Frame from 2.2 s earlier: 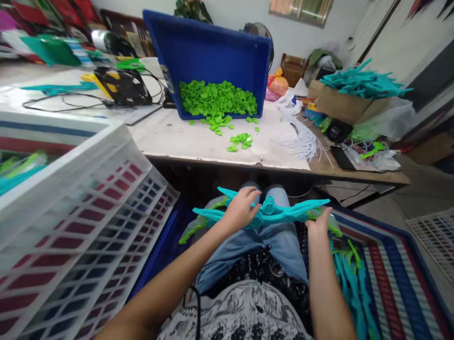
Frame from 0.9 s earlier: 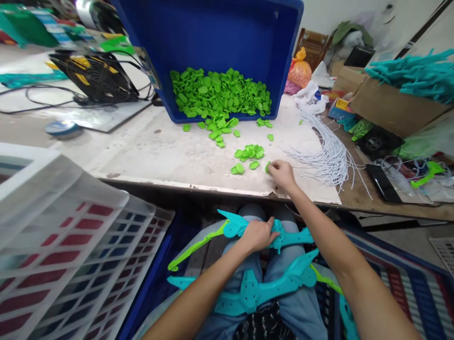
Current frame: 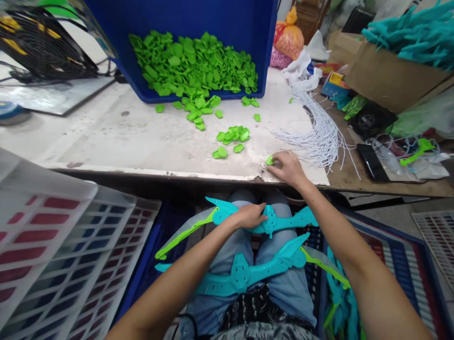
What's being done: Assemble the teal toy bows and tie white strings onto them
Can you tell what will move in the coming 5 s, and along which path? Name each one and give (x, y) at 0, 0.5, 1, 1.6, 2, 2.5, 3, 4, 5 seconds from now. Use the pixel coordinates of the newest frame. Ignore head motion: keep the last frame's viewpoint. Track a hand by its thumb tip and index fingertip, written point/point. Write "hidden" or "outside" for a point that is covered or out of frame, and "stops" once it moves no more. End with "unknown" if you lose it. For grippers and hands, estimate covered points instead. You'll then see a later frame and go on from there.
small green plastic cap: (270, 161) (271, 220) (271, 221) (273, 222) (271, 214) hidden hidden hidden (269, 219)
small green plastic cap: hidden hidden hidden (219, 153) (218, 154) (276, 170) (272, 217) hidden hidden
small green plastic cap: hidden hidden hidden hidden hidden (239, 148) (239, 148) (239, 148) (268, 157)
left hand: (266, 217)/(266, 205) (267, 215)/(269, 216) (275, 214)/(270, 210) (273, 222)/(271, 209) (262, 224)/(270, 212) (270, 216)/(265, 212) (271, 215)/(265, 215) (274, 222)/(270, 214) (243, 274)/(242, 255)
right hand: (270, 165)/(271, 162) (273, 227)/(270, 220) (270, 224)/(271, 216) (257, 180)/(250, 176) (226, 154)/(223, 155) (274, 174)/(275, 168) (276, 220)/(269, 215) (270, 224)/(273, 208) (268, 161)/(262, 153)

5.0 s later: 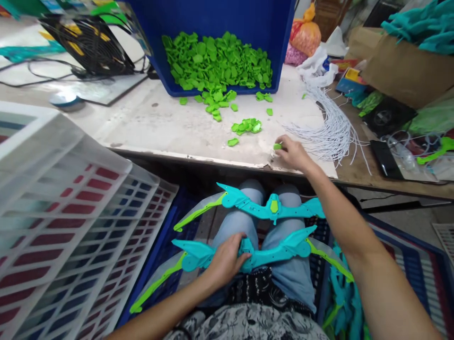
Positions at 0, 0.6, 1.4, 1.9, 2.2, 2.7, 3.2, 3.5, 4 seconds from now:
teal toy bow with green tips: (245, 255) (267, 245) stops
small green plastic cap: (277, 146) (275, 182) (272, 243) (270, 253) (268, 253) (266, 244) (266, 246) stops
left hand: (248, 252)/(248, 236) (271, 239)/(265, 235) (272, 240)/(266, 243) (274, 247)/(270, 244) (271, 247)/(270, 239) (271, 248)/(269, 239) (272, 250)/(266, 244) (272, 249)/(266, 243) (272, 251)/(267, 228)
right hand: (277, 150)/(272, 143) (290, 161)/(287, 157) (274, 248)/(269, 242) (271, 254)/(268, 251) (267, 257)/(269, 232) (267, 254)/(266, 232) (265, 259)/(267, 240) (264, 258)/(269, 246) (267, 260)/(269, 239)

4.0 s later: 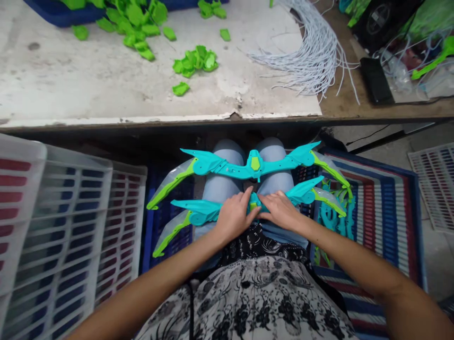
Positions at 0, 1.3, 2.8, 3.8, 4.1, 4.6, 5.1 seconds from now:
teal toy bow with green tips: (254, 205) (250, 205) (254, 208) (257, 193) (257, 201) (257, 206) (257, 208)
small green plastic cap: hidden hidden hidden (242, 93) (239, 93) (259, 205) (258, 206)
left hand: (260, 207)/(252, 187) (257, 207)/(248, 187) (256, 211)/(254, 194) (256, 192)/(254, 190) (257, 195)/(255, 195) (259, 194)/(255, 199) (259, 198)/(255, 199)
right hand: (257, 215)/(257, 197) (257, 216)/(257, 200) (255, 141)/(253, 140) (248, 91)/(247, 92) (252, 96)/(242, 102) (261, 211)/(259, 204) (258, 212)/(255, 208)

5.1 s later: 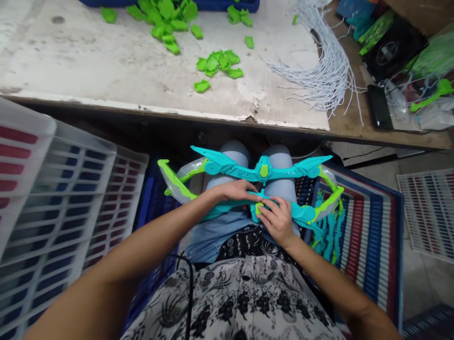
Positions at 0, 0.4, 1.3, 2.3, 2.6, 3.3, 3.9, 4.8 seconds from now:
teal toy bow with green tips: (264, 171) (264, 171) (264, 171) (250, 166) (249, 167) stops
teal toy bow with green tips: (258, 211) (259, 208) (257, 204) (249, 206) stops
small green plastic cap: (264, 171) (264, 171) (264, 171) (249, 164) stops
small green plastic cap: hidden hidden (258, 205) (248, 205) stops
white string: hidden hidden hidden (351, 108) (358, 109) (356, 160) (340, 162) (259, 229)
left hand: (262, 201)/(256, 201) (262, 208)/(254, 204) (252, 219)/(263, 208) (257, 174)/(259, 161) (256, 174)/(256, 161) (318, 234)/(319, 235) (322, 226)/(324, 225) unknown
right hand: (259, 215)/(256, 211) (254, 214)/(260, 195) (277, 214)/(274, 209) (344, 114)/(348, 110) (350, 121)/(353, 120) (365, 227)/(362, 229) (350, 229)/(347, 229) (333, 231)/(347, 218)

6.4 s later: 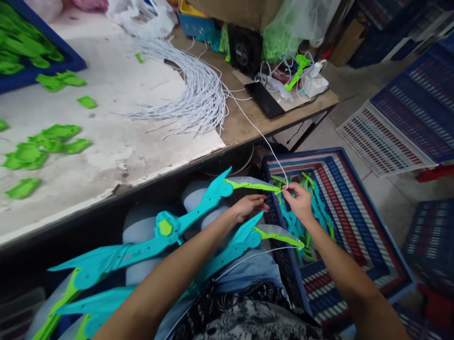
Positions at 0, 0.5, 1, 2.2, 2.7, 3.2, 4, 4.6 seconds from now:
teal toy bow with green tips: (167, 230) (167, 230) (167, 228) (176, 218) (172, 220) (165, 230) (137, 249) (142, 243)
white string: (259, 132) (252, 131) (141, 243) (38, 327) (35, 324) outside outside outside
left hand: (266, 202)/(268, 199) (280, 196)/(278, 200) outside outside outside unknown
right hand: (284, 189)/(283, 189) (276, 193)/(274, 192) (276, 195)/(285, 175) (135, 247)/(114, 245) (136, 248)/(115, 245) outside outside unknown

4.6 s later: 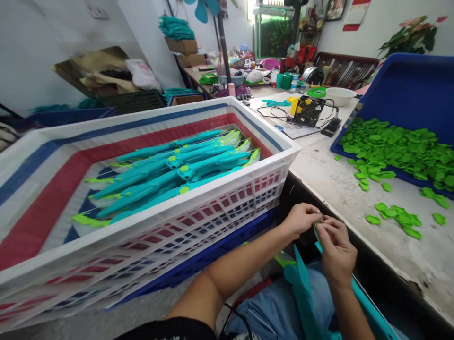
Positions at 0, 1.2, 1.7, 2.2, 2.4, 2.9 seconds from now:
teal toy bow with green tips: (376, 316) outside outside outside outside outside
white string: (370, 298) outside outside outside outside outside
left hand: (323, 214)/(320, 215) (330, 217)/(328, 216) (334, 226)/(333, 221) (331, 227)/(334, 230) (327, 226)/(330, 230) (313, 242)/(316, 235)
right hand: (317, 228)/(316, 226) (330, 217)/(324, 214) (336, 221)/(329, 221) (336, 227)/(328, 226) (335, 230)/(326, 229) (323, 243)/(318, 244)

